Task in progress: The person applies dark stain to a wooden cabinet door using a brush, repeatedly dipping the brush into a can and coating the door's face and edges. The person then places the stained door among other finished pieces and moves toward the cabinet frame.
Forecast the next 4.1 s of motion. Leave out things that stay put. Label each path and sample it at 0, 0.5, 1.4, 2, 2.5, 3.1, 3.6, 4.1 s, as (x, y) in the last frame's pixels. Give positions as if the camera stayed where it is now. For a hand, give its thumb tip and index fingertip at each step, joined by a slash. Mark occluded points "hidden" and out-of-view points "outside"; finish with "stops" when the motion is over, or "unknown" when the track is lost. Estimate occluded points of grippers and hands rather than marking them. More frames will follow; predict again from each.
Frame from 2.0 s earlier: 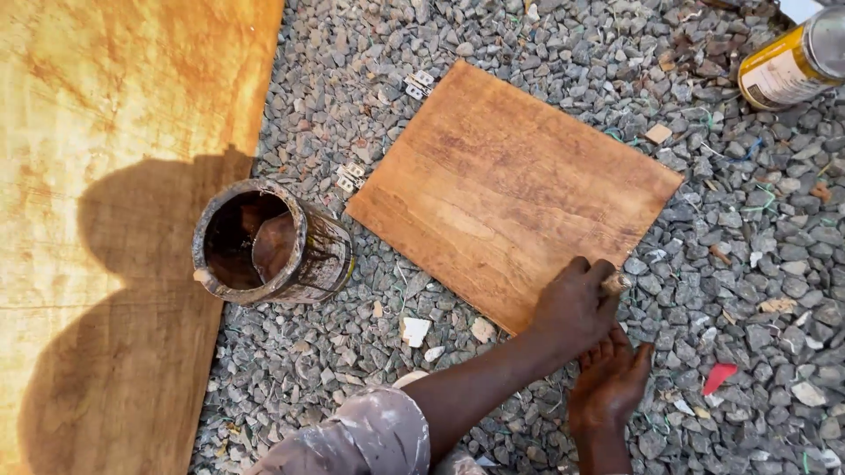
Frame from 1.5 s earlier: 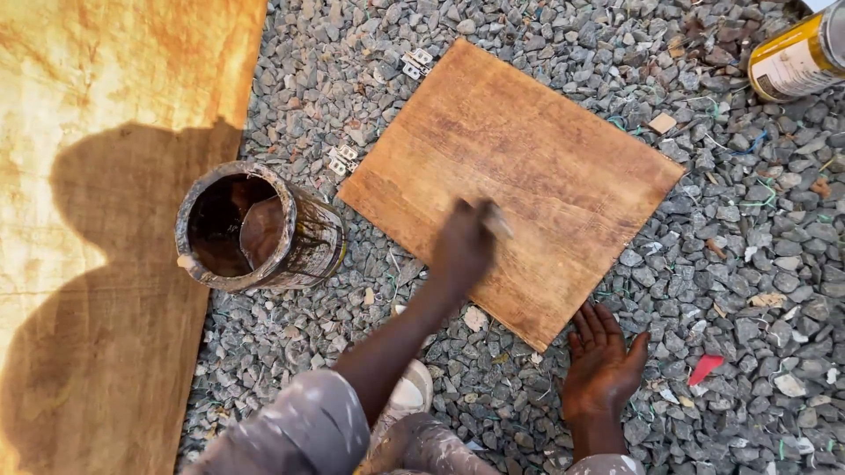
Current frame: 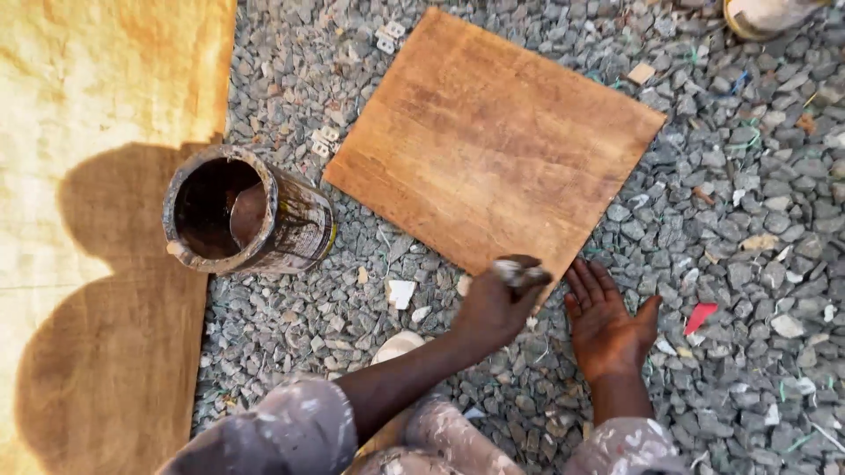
small wooden cabinet door with hinges: (491, 156) (491, 156) (491, 156) (491, 156) (491, 156) (493, 158) (436, 127) outside
paintbrush: (520, 274) (555, 309) (582, 284) (323, 57) (341, 52) (212, 270) (306, 250) outside
left hand: (548, 282)/(545, 261) (544, 325)/(563, 299) (569, 287)/(579, 274) (339, 83)/(320, 62) (367, 69)/(337, 34) (258, 242)/(245, 228) (318, 236)/(336, 228) outside
right hand: (665, 294)/(596, 257) (668, 302)/(593, 257) (680, 313)/(605, 270) (613, 269)/(572, 255) (629, 266)/(585, 253) (588, 253)/(551, 271) (572, 187)/(553, 198) (727, 88)/(701, 112)

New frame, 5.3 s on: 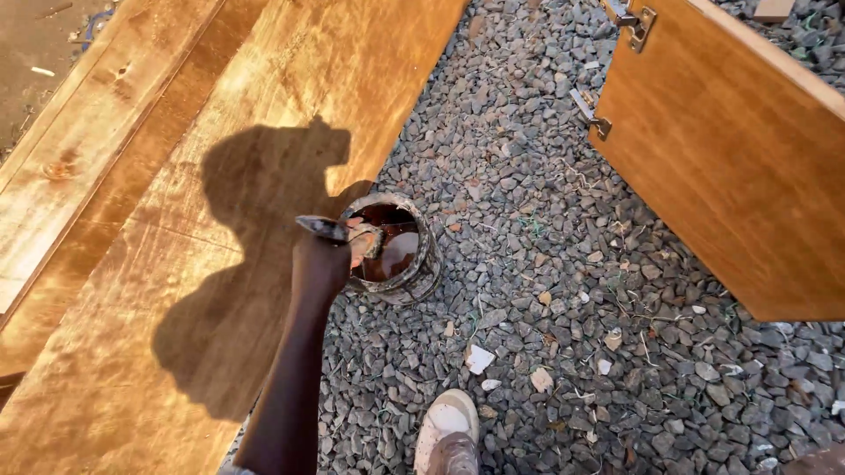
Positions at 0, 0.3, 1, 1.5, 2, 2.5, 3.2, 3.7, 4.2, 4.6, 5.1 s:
small wooden cabinet door with hinges: (733, 158) (696, 171) (644, 187) (639, 203) (654, 197) (643, 184) (630, 176) (641, 179) (651, 181) (600, 149) (592, 156)
paintbrush: (343, 235) (340, 223) (391, 184) (439, 149) (597, 146) (489, 73) (441, 43) (322, 234) (236, 292) (700, 185) outside
left hand: (360, 232)/(343, 244) (345, 219)/(344, 237) (427, 189)/(428, 158) (490, 141)/(468, 115) (641, 158)/(634, 148) (508, 88)/(487, 75) (486, 64)/(472, 78) (327, 240)/(324, 248) (265, 285)/(271, 294) (781, 210)/(760, 164) outside
right hand: (818, 256)/(841, 226) outside outside outside outside outside outside unknown

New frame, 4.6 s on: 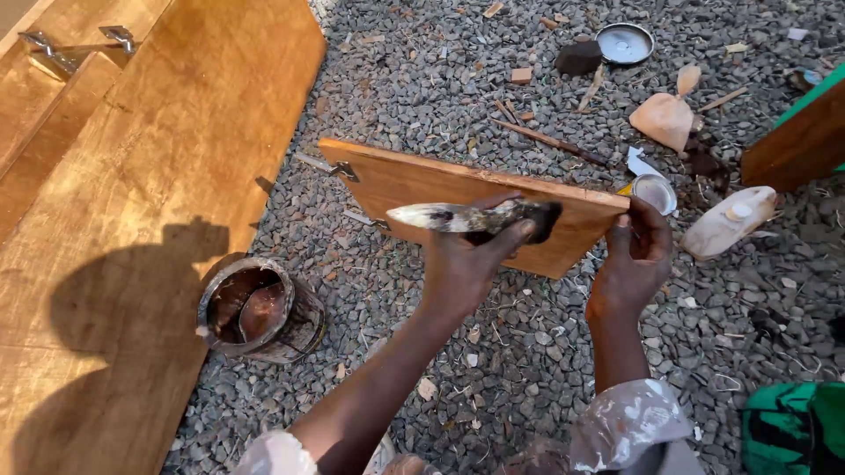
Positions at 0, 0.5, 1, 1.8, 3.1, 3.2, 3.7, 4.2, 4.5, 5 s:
small wooden cabinet door with hinges: (456, 195) (464, 201) (469, 203) (508, 220) (474, 214) (477, 210) (489, 225) (485, 211) (491, 217) (494, 215)
paintbrush: (475, 218) (611, 217) (564, 175) (331, 149) (243, 111) (225, 100) (355, 147) (271, 187) (317, 180) (298, 222)
left hand: (518, 228)/(509, 199) (590, 218)/(594, 186) (595, 197)/(576, 199) (367, 158)/(364, 154) (286, 123)/(275, 136) (272, 116)/(264, 124) (385, 158)/(376, 162) (287, 197)/(287, 197) (317, 189)/(312, 146) (312, 229)/(302, 206)
right hand: (622, 217)/(635, 204) (614, 214)/(636, 199) (626, 216)/(642, 203) (622, 232)/(641, 209) (598, 231)/(620, 219) (600, 232)/(620, 216) (601, 225)/(620, 215) (614, 225)/(626, 215) (616, 229)/(623, 218) (621, 235)/(613, 228)

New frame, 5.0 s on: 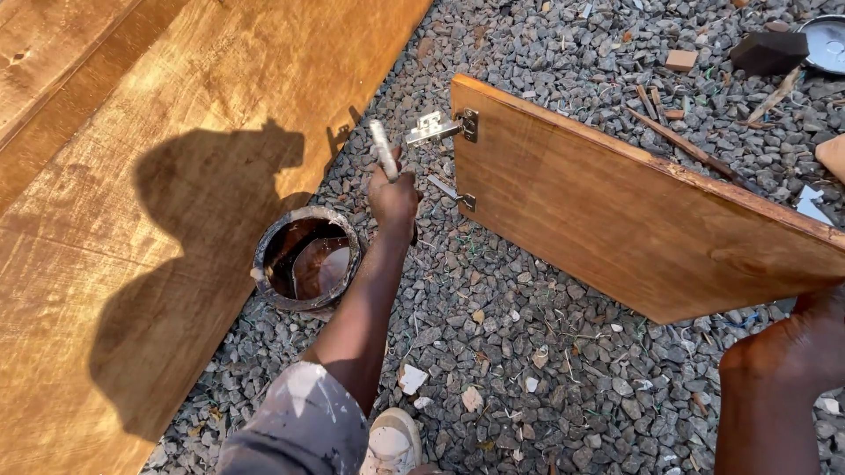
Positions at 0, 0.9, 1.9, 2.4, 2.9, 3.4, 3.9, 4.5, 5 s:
small wooden cabinet door with hinges: (634, 211) (620, 217) (548, 225) (571, 222) (589, 219) (569, 223) (586, 226) (594, 217) (594, 217)
paintbrush: (389, 165) (433, 223) (440, 380) (282, 243) (235, 243) (295, 221) (348, 111) (347, 17) (349, 77)
left hand: (404, 177)/(397, 148) (443, 191)/(435, 165) (418, 316)/(457, 321) (299, 248)/(292, 234) (256, 247)/(262, 256) (326, 229)/(333, 194) (398, 110)/(377, 76) (403, 60)/(388, 57) (410, 79)/(394, 36)
right hand: (837, 287)/(821, 273) (804, 311)/(814, 291) (549, 192)/(569, 118) unknown

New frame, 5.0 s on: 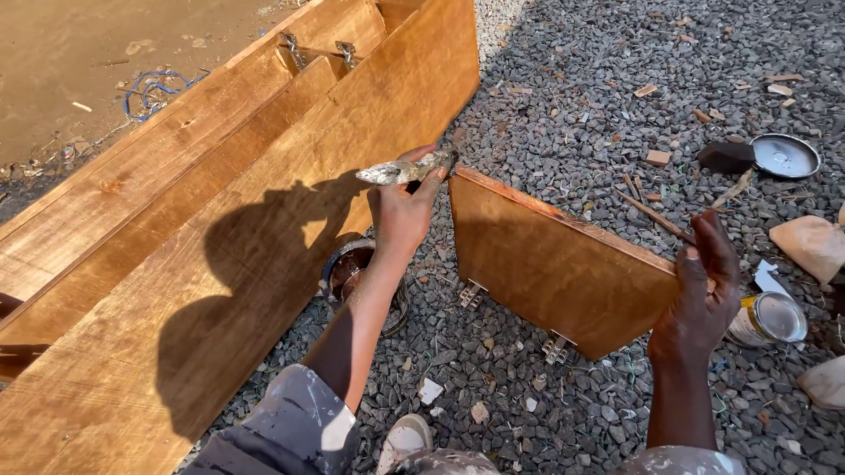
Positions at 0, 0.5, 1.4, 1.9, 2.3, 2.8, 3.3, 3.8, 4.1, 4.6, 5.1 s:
small wooden cabinet door with hinges: (561, 264) (573, 270) (563, 274) (562, 267) (562, 262) (561, 256) (589, 268) (597, 267) (593, 270) (574, 261) (588, 280)
paintbrush: (409, 169) (485, 189) (501, 162) (341, 262) (334, 281) (358, 271) (511, 221) (552, 181) (583, 198) (463, 118) (601, 199)
left hand: (446, 172)/(439, 148) (512, 214)/(506, 206) (510, 192)/(500, 198) (362, 272)/(341, 270) (346, 282)/(336, 289) (381, 272)/(386, 255) (549, 221)/(547, 199) (596, 215)/(570, 218) (578, 216)/(567, 203) (481, 146)/(466, 150) (663, 212)/(651, 176)

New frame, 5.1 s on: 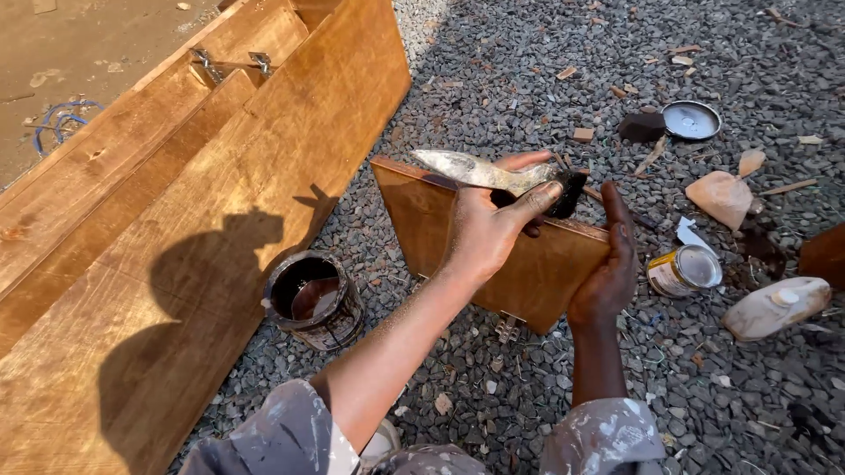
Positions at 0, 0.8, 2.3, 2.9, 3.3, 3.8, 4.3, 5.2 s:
small wooden cabinet door with hinges: (508, 257) (462, 227) (460, 223) (454, 224) (458, 218) (481, 239) (486, 248) (474, 249)
paintbrush: (502, 178) (635, 173) (602, 162) (600, 152) (565, 144) (379, 81) (482, 122) (315, 168)
left hand: (556, 182)/(543, 150) (614, 220)/(617, 179) (608, 222)/(584, 209) (581, 205)/(572, 190) (586, 199)/(557, 209) (379, 134)/(359, 118) (493, 177)/(483, 182) (351, 181)/(344, 187)
right hand: (613, 223)/(605, 177) (654, 226)/(625, 195) (633, 219)/(602, 202) (633, 216)/(596, 170) (628, 214)/(591, 180) (612, 224)/(601, 187) (604, 224)/(621, 194) (601, 237)/(599, 205)

